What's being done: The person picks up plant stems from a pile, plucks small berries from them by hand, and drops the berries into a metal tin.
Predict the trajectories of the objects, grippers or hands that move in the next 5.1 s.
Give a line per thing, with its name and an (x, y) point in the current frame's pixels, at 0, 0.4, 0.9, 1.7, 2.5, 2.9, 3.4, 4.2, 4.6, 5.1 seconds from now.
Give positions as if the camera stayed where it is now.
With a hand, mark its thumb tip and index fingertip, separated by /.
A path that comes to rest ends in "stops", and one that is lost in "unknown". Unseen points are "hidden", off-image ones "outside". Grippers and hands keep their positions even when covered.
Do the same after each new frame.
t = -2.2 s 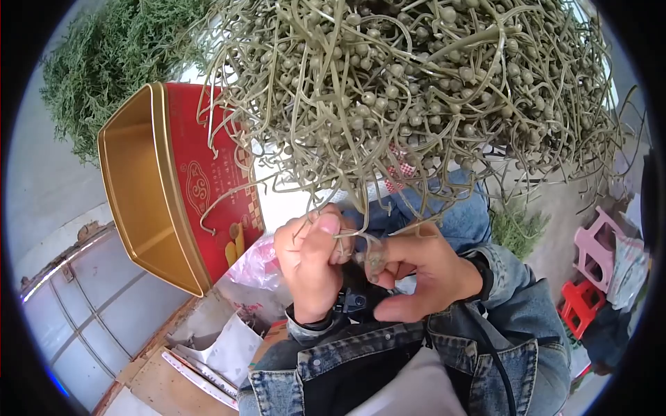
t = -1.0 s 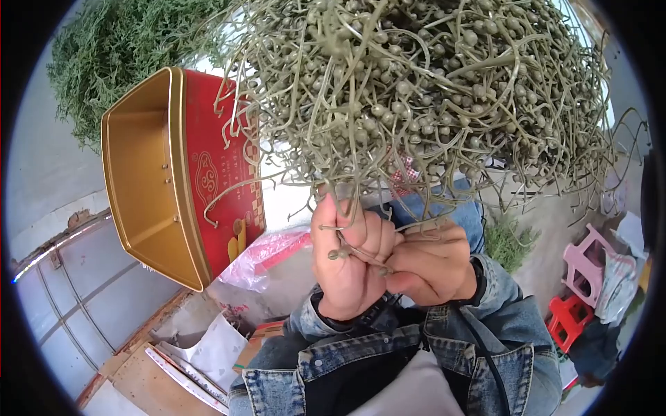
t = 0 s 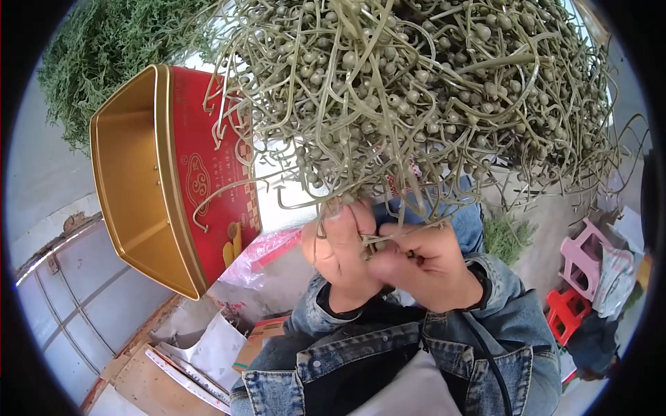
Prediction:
olive-green stem with berries: (366, 234) (346, 222) (349, 228) (339, 204) (383, 214) (369, 201) (326, 217) hidden hidden hidden
olive-green stem with berries: hidden hidden hidden hidden hidden hidden hidden (354, 198) (366, 217) (362, 236)
left hand: (326, 208)/(363, 232) (309, 179)/(339, 232) (324, 184)/(350, 234) (315, 179)/(328, 230) (336, 196)/(353, 244) (310, 193)/(320, 246) (286, 190)/(305, 224) (325, 186)/(342, 227) (348, 215)/(361, 220) (369, 212)/(383, 227)
right hand: (370, 263)/(387, 275) (393, 265)/(393, 283) (402, 291)/(416, 298) (360, 295)/(382, 289) (363, 273)/(374, 265) (415, 284)/(415, 291) (361, 239)/(373, 261) (374, 212)/(369, 215) (365, 251)/(378, 247) (374, 233)/(366, 218)

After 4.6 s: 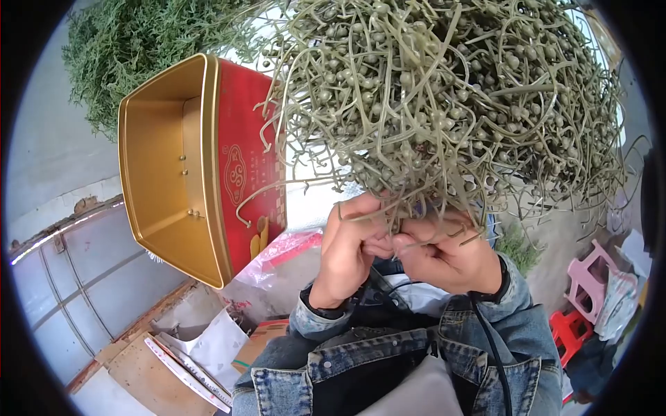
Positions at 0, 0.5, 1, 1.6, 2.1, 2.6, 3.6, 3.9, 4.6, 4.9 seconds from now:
olive-green stem with berries: (393, 220) (389, 238) (386, 240) (377, 245) (384, 242) (377, 247) (411, 235) (387, 234) (417, 215) (444, 228)
left hand: (376, 217)/(388, 223) (397, 216)/(408, 231) (387, 212)/(393, 232) (390, 227)/(408, 236) (384, 228)/(397, 250) (378, 226)/(376, 266) (397, 256)/(393, 252) (388, 245)/(375, 244) (389, 248)/(404, 268) (347, 201)/(369, 249)
right hand: (391, 252)/(403, 249) (399, 236)/(394, 221) (389, 252)/(388, 231) (391, 252)/(404, 237) (398, 259)/(395, 242) (384, 259)/(371, 243) (406, 239)/(398, 232) (376, 230)/(374, 244) (457, 174)/(458, 213) (460, 188)/(469, 238)

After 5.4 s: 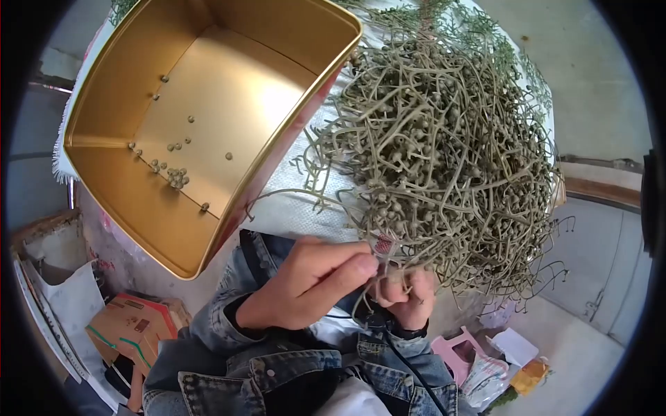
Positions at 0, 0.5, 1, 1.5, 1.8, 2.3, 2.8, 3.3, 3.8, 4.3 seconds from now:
olive-green stem with berries: (383, 274) (383, 271) (375, 252) (370, 259) (376, 255) (364, 249) hidden hidden hidden hidden
left hand: (367, 256)/(347, 283) (372, 270)/(364, 276) (362, 270)/(351, 278) (362, 269)/(343, 295) (366, 257)/(344, 292) (363, 263)/(353, 287) (366, 279)/(355, 286) (317, 238)/(313, 286) (307, 345)/(297, 352) unknown
right hand: (421, 270)/(403, 291) (361, 298)/(379, 317) (368, 273)/(354, 277) (359, 293)/(360, 290) (371, 279)/(361, 282) (387, 261)/(380, 294) (365, 244)/(352, 277) (389, 227)/(387, 277) (361, 325)/(372, 343) unknown

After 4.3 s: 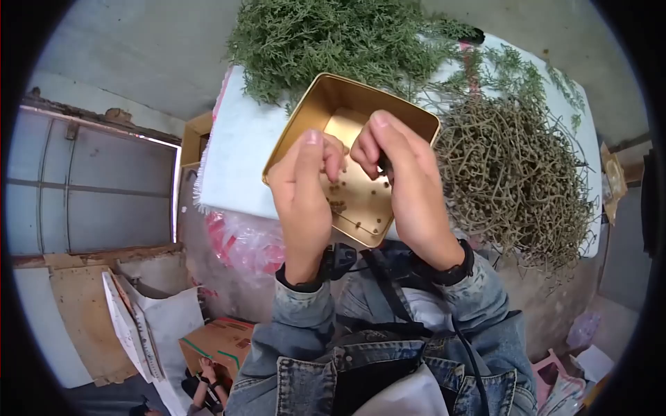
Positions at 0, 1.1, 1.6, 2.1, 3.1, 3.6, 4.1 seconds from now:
left hand: (307, 139)/(330, 169) (249, 175)/(279, 224) (417, 300)/(401, 309) (472, 300)/(460, 300) (444, 275)/(465, 265) (428, 266)/(434, 249) (419, 287)/(419, 291)
right hand: (385, 117)/(381, 170) (336, 176)/(345, 173) (465, 324)/(478, 310) (510, 315)/(521, 302) (471, 268)/(489, 264) (450, 271)/(467, 262) (430, 300)/(441, 288)

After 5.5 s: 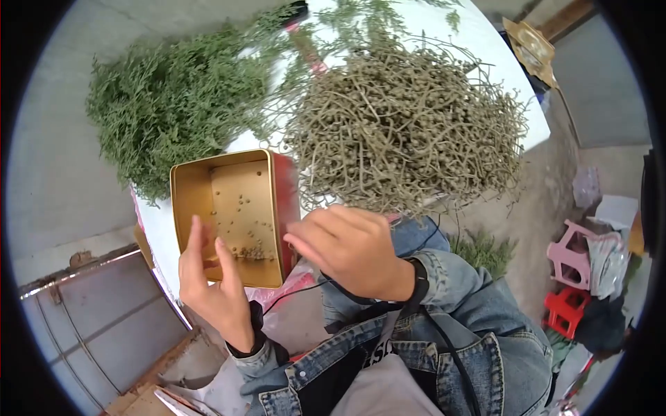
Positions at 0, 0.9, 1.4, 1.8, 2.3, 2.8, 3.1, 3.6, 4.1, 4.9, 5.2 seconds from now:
small sprig with berry cluster: hidden hidden (464, 181) (471, 190) (477, 192) (464, 192) (470, 192) (468, 193) (458, 185) (467, 185) (460, 190)
left hand: (216, 246)/(200, 225) (435, 246)/(440, 236) (448, 221)/(447, 200) (461, 208)/(453, 184) (468, 203)/(469, 190) (464, 201)/(464, 201) (459, 190)/(451, 203) (459, 190)/(449, 206) (468, 184)/(449, 206) (475, 191)/(462, 215) (472, 200)/(463, 222)
right hand: (304, 241)/(304, 228) (446, 171)/(463, 160) (470, 184)/(471, 173) (483, 196)/(488, 188) (483, 202)/(489, 185) (491, 209)/(483, 187) (492, 203)/(494, 185) (474, 207)/(481, 204) (472, 207)/(477, 204) (470, 211)/(477, 203) (462, 223)/(464, 215)

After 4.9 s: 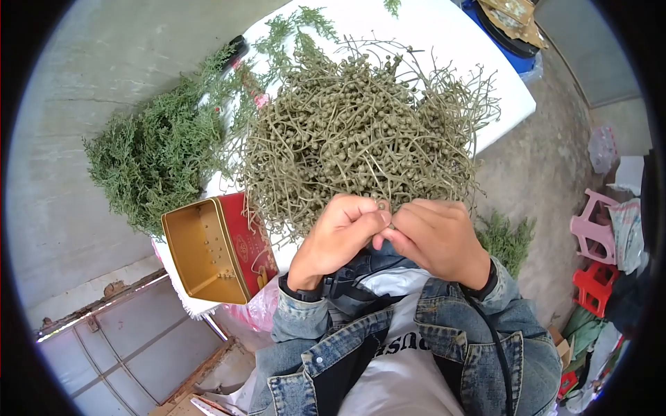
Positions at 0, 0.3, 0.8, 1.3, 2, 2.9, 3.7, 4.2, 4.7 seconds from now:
small sprig with berry cluster: (383, 207) (379, 212) (373, 203) (387, 216) (361, 209) hidden hidden hidden hidden
left hand: (392, 213)/(382, 240) (393, 222)/(385, 246) (382, 205)/(384, 234) (377, 198)/(372, 227) (351, 181)/(359, 205) (360, 214)/(358, 213) (359, 218)/(348, 234) (338, 193)/(350, 222) (336, 216)/(348, 235)
right hand: (388, 235)/(398, 225) (386, 246)/(386, 238) (387, 230)/(381, 233) (394, 218)/(392, 227) (462, 198)/(453, 229) (376, 225)/(365, 196) (398, 233)/(398, 225) (394, 220)/(396, 217) (424, 207)/(435, 206)

